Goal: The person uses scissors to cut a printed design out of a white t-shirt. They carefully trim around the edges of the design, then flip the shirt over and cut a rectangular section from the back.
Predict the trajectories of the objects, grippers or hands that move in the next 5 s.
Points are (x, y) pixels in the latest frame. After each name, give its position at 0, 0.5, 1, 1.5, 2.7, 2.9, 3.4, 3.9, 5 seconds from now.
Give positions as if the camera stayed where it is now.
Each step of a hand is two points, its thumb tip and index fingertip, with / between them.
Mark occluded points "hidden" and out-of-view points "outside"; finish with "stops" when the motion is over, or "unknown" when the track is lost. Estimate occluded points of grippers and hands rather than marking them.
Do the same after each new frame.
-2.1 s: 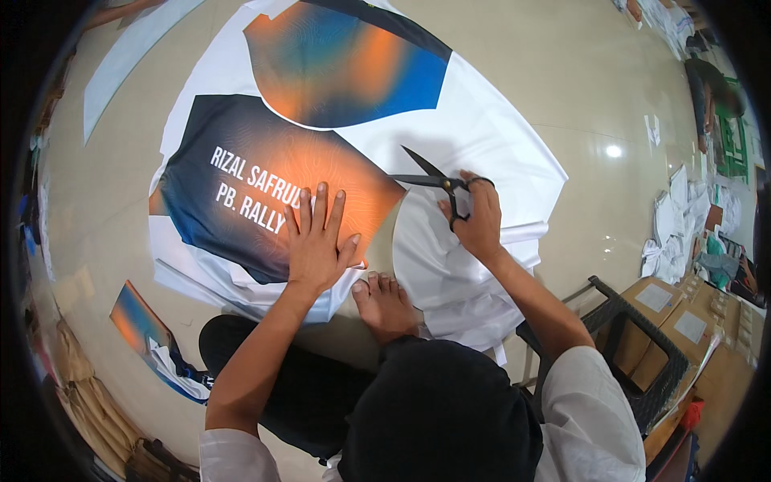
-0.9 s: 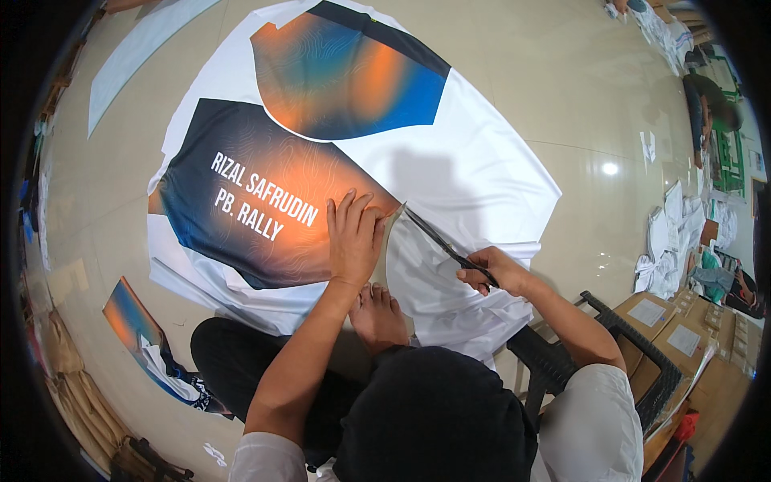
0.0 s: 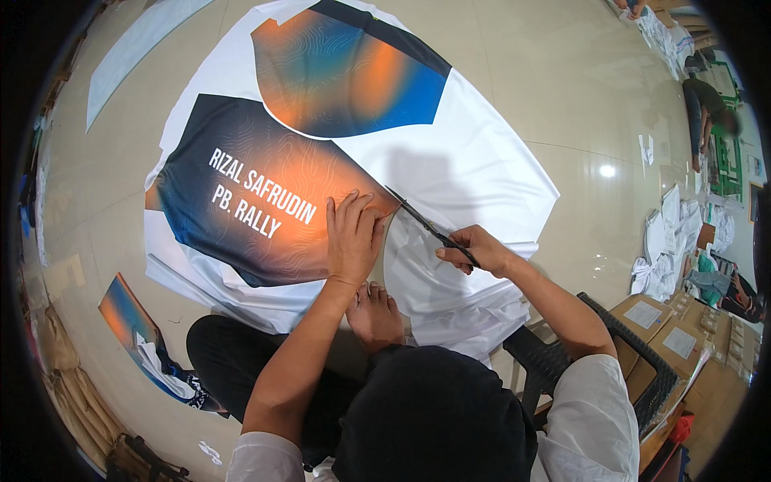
black scissors: (431, 228) (433, 229) (433, 230) (423, 220) (415, 215) (415, 216) (407, 206) (405, 206) (390, 191)
right hand: (436, 253)/(452, 262) (437, 255)/(455, 262) (440, 259)/(460, 266) (430, 251)/(452, 257) (421, 244)/(439, 251) (422, 245)/(439, 252) (412, 235)/(434, 242) (413, 237)/(434, 244) (398, 221)/(416, 229)

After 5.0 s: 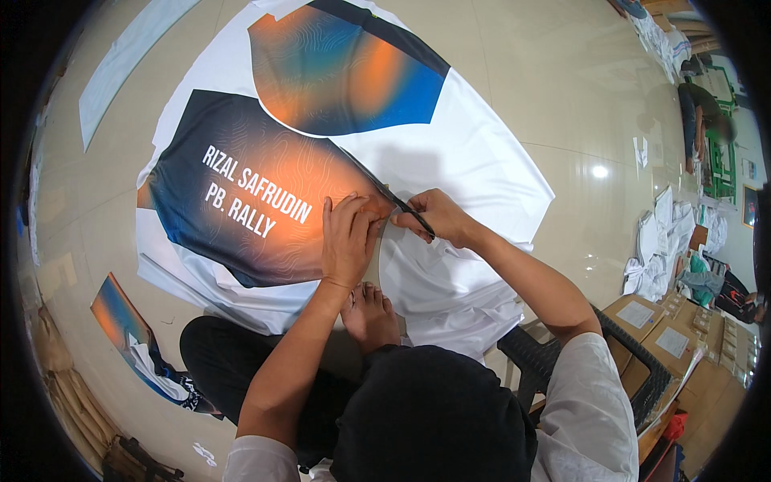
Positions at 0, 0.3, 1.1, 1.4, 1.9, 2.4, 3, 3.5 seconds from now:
black scissors: (385, 190) (385, 191) (378, 183) (377, 182) (377, 182) (374, 177) stops
right hand: (394, 221)/(412, 229) (393, 221)/(407, 228) (388, 215)/(407, 221) (386, 213)/(405, 220) (388, 214)/(405, 220) (385, 209)/(402, 215) stops

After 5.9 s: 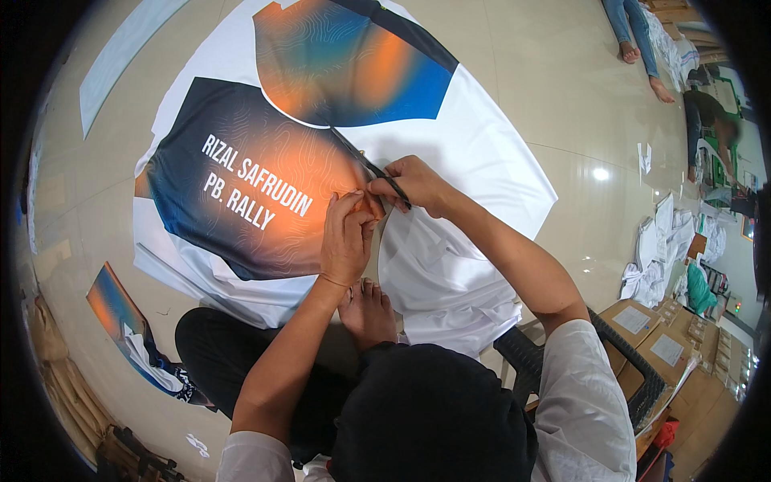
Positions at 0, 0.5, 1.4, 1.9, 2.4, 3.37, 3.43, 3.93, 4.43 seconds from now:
black scissors: (366, 163) (366, 161) (372, 126) stops
right hand: (371, 189)/(386, 197) (373, 192)/(387, 199) (402, 141)/(420, 140) (403, 135)/(419, 134) (398, 135)/(415, 132) (399, 142)/(416, 140) stops

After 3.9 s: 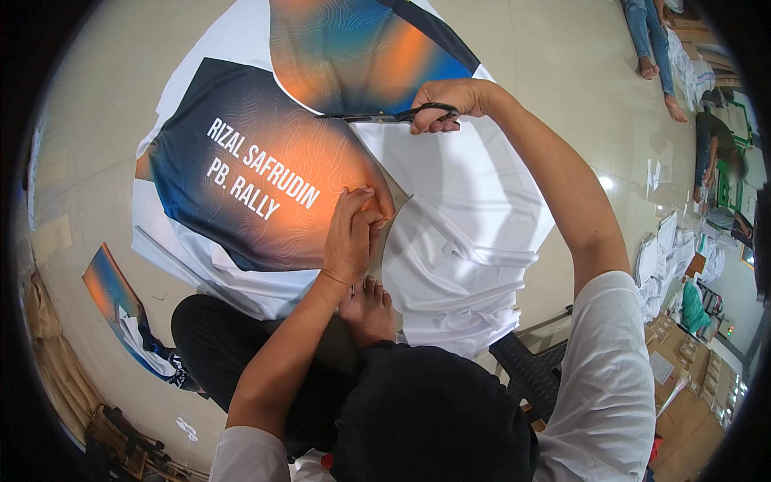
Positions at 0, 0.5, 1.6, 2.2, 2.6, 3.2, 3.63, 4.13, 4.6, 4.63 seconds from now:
black scissors: (382, 118) (383, 121) (381, 127) (382, 127) (375, 127) (367, 127) stops
right hand: (412, 134)/(432, 132) (413, 139)/(432, 138) (411, 149)/(431, 148) (412, 152)/(430, 149) (401, 150)/(420, 152) (393, 150)/(411, 151) (393, 155)/(410, 155) (391, 159)/(405, 162) stops

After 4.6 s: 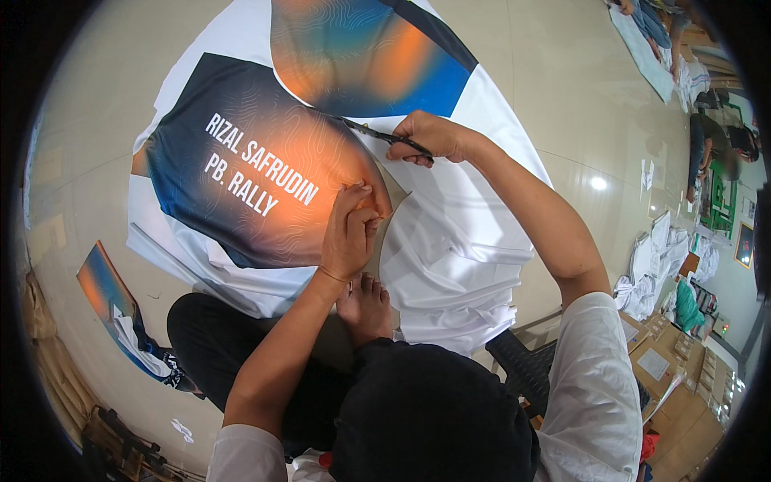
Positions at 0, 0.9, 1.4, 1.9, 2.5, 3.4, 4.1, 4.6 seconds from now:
black scissors: (365, 129) (359, 129) (356, 128) (355, 132) (345, 126) (341, 128) (338, 131) (331, 125)
right hand: (389, 157)/(406, 161) (381, 157)/(396, 161) (377, 157)/(390, 161) (376, 162)/(391, 165) (365, 154)/(378, 160) (354, 156)/(373, 162) (349, 157)/(362, 163) (343, 154)/(355, 159)

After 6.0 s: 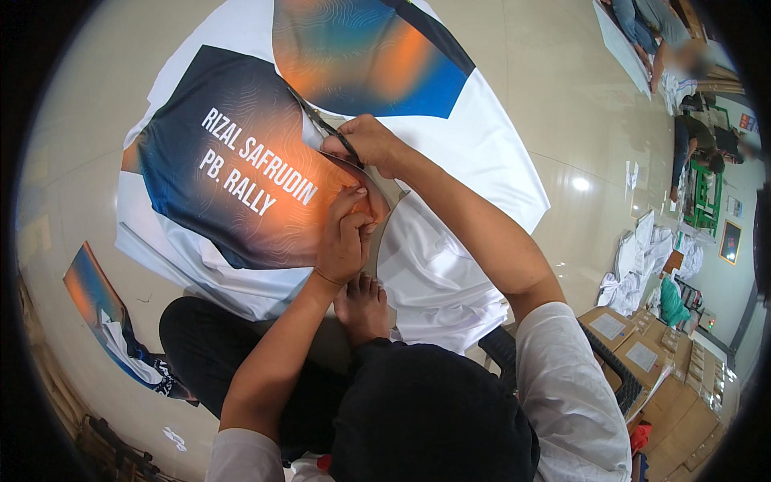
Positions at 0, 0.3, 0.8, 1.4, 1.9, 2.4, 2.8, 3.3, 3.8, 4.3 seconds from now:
black scissors: (319, 120) (318, 121) (312, 116) (311, 116) (308, 115) stops
white fabric with printed jersey panels: (316, 143) (313, 144) (308, 142) (308, 142) (303, 141) (300, 143) (291, 139) (289, 140) (287, 141) hidden
left hand: (372, 220)/(365, 216) (373, 219)/(365, 216) (371, 220)/(365, 216) (371, 219)/(364, 216) (370, 222)/(364, 218) (329, 201)/(325, 191) (234, 122)/(210, 96) (241, 122)/(210, 99) (241, 122)/(210, 98) unknown
right hand: (327, 151)/(339, 158) (325, 152)/(338, 159) (320, 146)/(338, 154) (317, 147)/(334, 155) (310, 144)/(329, 153) (308, 147)/(328, 156) (310, 145)/(327, 154) (313, 144)/(330, 151) (311, 146)/(325, 153) (305, 146)/(319, 156)

